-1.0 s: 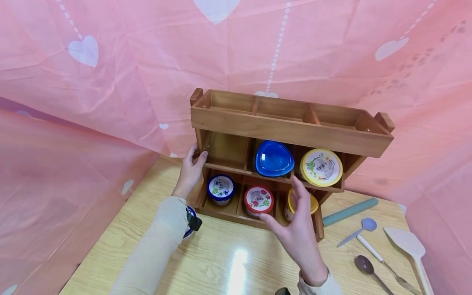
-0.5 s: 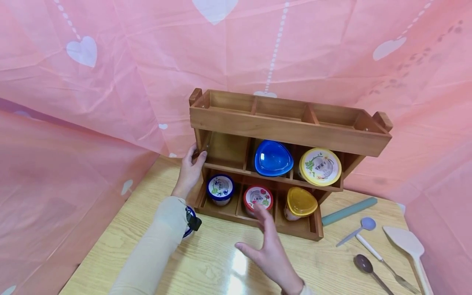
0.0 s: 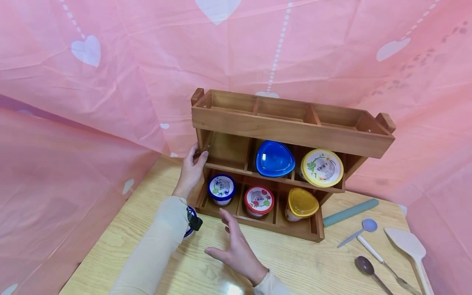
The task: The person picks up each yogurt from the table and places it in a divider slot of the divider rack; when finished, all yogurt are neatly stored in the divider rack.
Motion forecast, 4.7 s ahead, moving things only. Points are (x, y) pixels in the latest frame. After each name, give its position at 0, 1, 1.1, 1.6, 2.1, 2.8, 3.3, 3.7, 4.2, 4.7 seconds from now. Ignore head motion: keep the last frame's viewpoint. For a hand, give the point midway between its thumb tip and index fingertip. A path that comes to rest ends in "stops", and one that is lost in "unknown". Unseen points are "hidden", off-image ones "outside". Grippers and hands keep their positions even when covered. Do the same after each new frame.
yogurt cup with round blue-rimmed lid: (190, 225) (190, 225) (190, 225) (189, 224) (191, 224) (208, 230) (210, 232) (193, 236) (181, 243) (185, 240)
right hand: (220, 228) (192, 221) (192, 220) (191, 220) (194, 222) (218, 230) (228, 233) (202, 233) (183, 242) (190, 236)

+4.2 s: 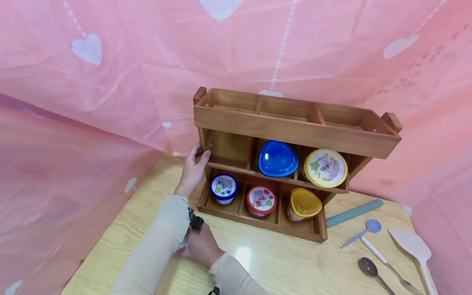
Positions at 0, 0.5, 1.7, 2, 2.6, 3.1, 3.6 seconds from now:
yogurt cup with round blue-rimmed lid: (183, 243) (187, 239) (234, 213) (233, 197) (222, 161) (225, 150) (225, 148)
right hand: (185, 241) (192, 236) (246, 216) (246, 201) (236, 168) (234, 159) (233, 156)

